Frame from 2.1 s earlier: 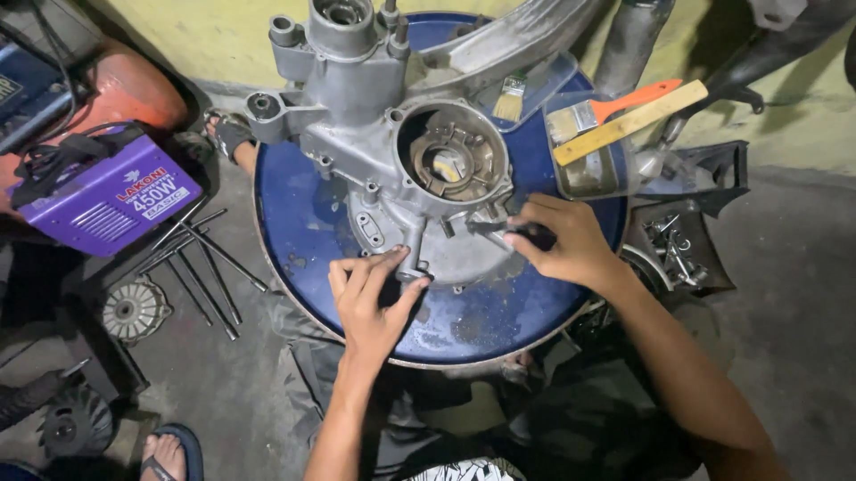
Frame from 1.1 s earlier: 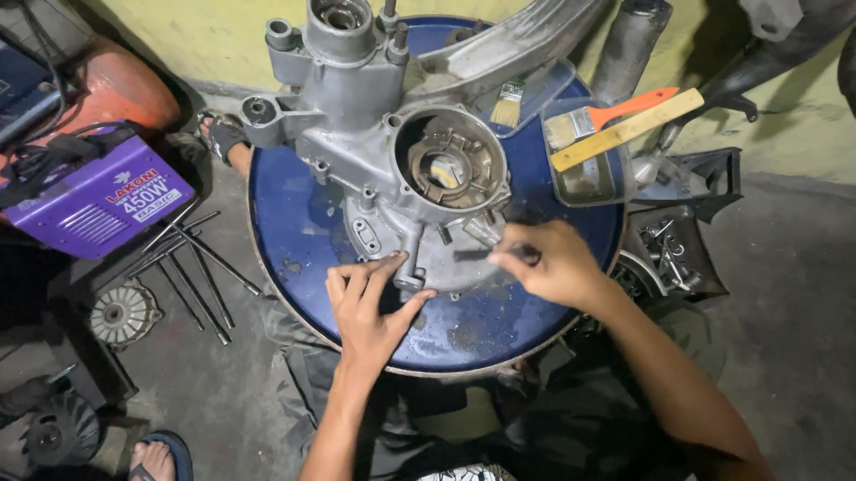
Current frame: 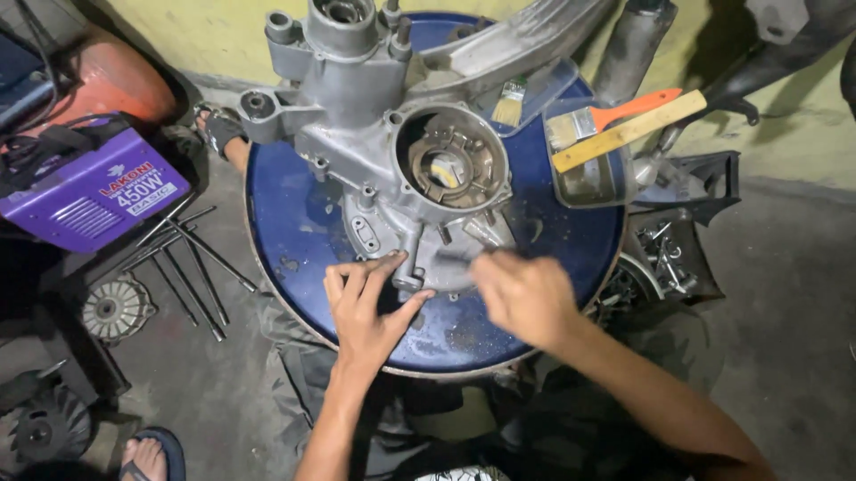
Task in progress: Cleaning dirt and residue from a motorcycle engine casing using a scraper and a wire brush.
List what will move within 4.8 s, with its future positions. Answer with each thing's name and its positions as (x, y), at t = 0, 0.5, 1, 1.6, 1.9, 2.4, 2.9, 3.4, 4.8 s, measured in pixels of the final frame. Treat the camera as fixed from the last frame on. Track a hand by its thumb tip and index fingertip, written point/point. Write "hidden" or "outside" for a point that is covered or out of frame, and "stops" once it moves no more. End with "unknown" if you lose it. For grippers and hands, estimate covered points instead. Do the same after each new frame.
small black scraper tool: (471, 262) (518, 238) (603, 184) (630, 179) stops
wooden-handled brass wire brush: (630, 131) (630, 131) (630, 131) (634, 126) (681, 122) (615, 254) (478, 319) (457, 298) (514, 265)
left hand: (431, 288)/(405, 259) (433, 288)/(406, 259) (431, 288)/(405, 258) (435, 290)/(401, 259) (436, 288)/(403, 257) (425, 283)/(397, 261) (423, 290)/(390, 272) (424, 288)/(393, 270) (403, 272)/(375, 261)
right hand: (476, 279)/(482, 282) (515, 239)/(527, 248) (605, 199)/(606, 180) (670, 105)/(686, 110) (732, 111)/(762, 96) (676, 288)/(711, 267) (528, 354)/(495, 315) (477, 331)/(468, 292) (545, 292)/(531, 269)

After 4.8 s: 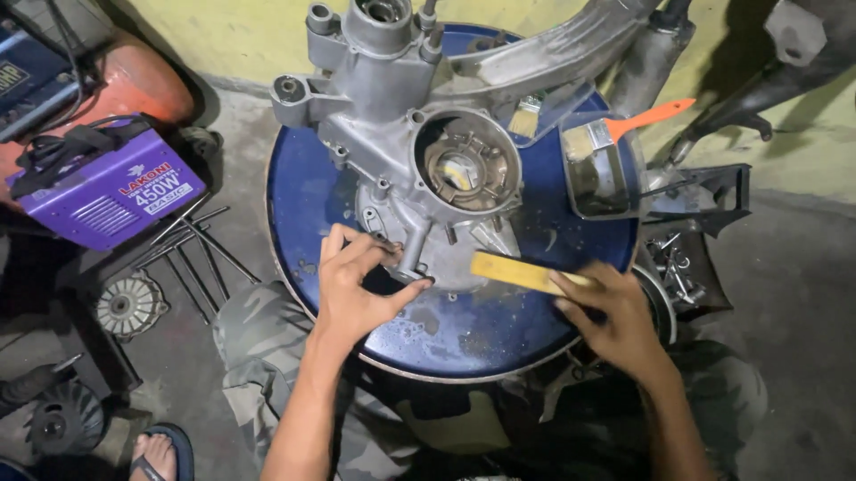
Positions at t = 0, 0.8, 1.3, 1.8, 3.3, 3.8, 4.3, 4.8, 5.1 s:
wooden-handled brass wire brush: (535, 277) (523, 248) (509, 251) (499, 257) (535, 263) (548, 262) (541, 267) (549, 262) (549, 262)
left hand: (424, 280)/(398, 269) (425, 280)/(402, 265) (423, 273)/(401, 265) (432, 256)/(396, 269) (403, 252)/(397, 270) stops
right hand: (562, 302)/(549, 279) (549, 260)/(532, 243) (537, 264)/(520, 245) (527, 273)/(512, 258) (547, 284)/(539, 265) (572, 266)/(556, 280) (559, 278)/(537, 257) (558, 283)/(575, 285) (553, 285)/(577, 290)

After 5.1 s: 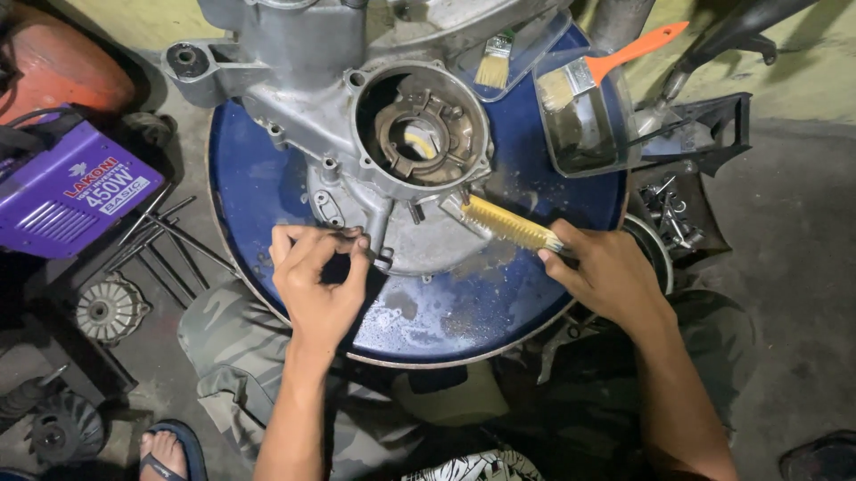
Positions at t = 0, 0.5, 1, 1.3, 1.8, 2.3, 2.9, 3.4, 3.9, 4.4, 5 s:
wooden-handled brass wire brush: (528, 231) (523, 239) (516, 241) (514, 244) stops
right hand: (535, 255)/(562, 258) (532, 258)/(562, 265) (526, 259)/(551, 264) (525, 262)/(550, 267) (531, 257)/(555, 272) (525, 261)/(550, 269) (525, 267)/(544, 264) (521, 265)/(548, 269) (525, 260)/(548, 269) stops

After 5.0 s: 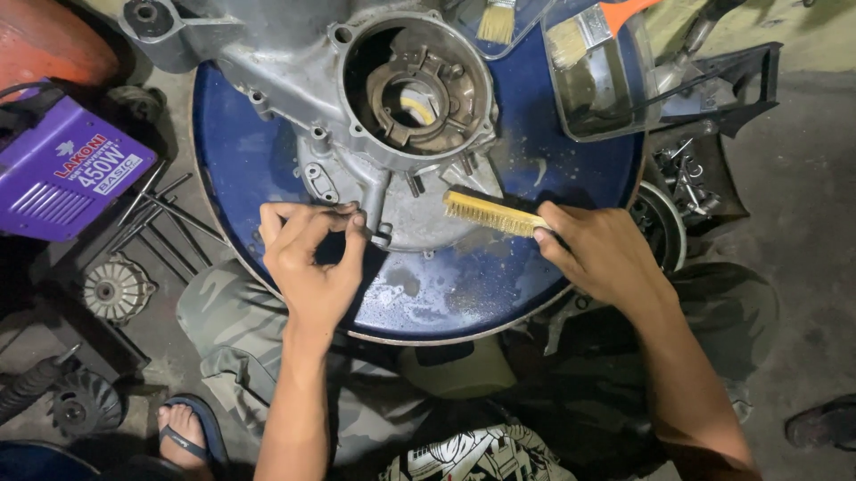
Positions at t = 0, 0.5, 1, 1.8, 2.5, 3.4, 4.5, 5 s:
wooden-handled brass wire brush: (516, 219) (516, 219) (514, 220) (511, 215) (519, 206) (511, 207) (492, 223) (514, 228)
right hand: (533, 236)/(550, 238) (535, 232)/(556, 243) (527, 235)/(553, 237) (547, 230)/(527, 207) (544, 226)/(528, 202) (535, 230)/(517, 207) (518, 244)/(499, 219) (539, 251)/(524, 234)

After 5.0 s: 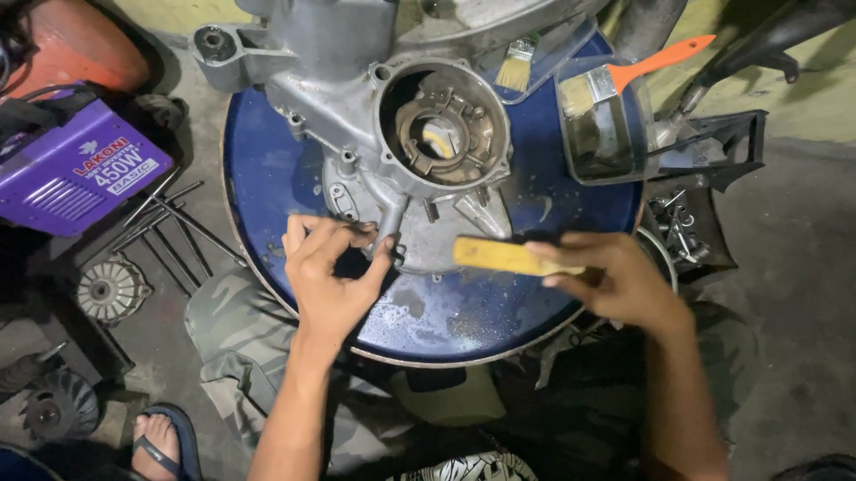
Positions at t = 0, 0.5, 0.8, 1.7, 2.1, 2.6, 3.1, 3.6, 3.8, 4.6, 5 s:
wooden-handled brass wire brush: (522, 259) (521, 254) (486, 275) (506, 241) (519, 248) (476, 264) (449, 283) (436, 271) (440, 274) (454, 295) (454, 294)
left hand: (383, 239)/(374, 250) (386, 239)/(372, 250) (389, 245)/(374, 250) (386, 243)/(375, 248) (391, 247)/(373, 251) (406, 260)/(368, 257) (408, 261)/(363, 257) (410, 262)/(364, 257) (409, 267)/(371, 265) (404, 259)/(371, 257) (403, 259)/(370, 252)
right hand: (544, 283)/(530, 266) (547, 276)/(531, 248) (510, 292)/(491, 267) (525, 272)/(531, 275) (543, 270)/(531, 242) (493, 289)/(478, 260) (454, 346)/(454, 286) (442, 329)/(436, 277) (444, 327)/(436, 275) (462, 342)/(446, 293) (470, 346)/(463, 295)

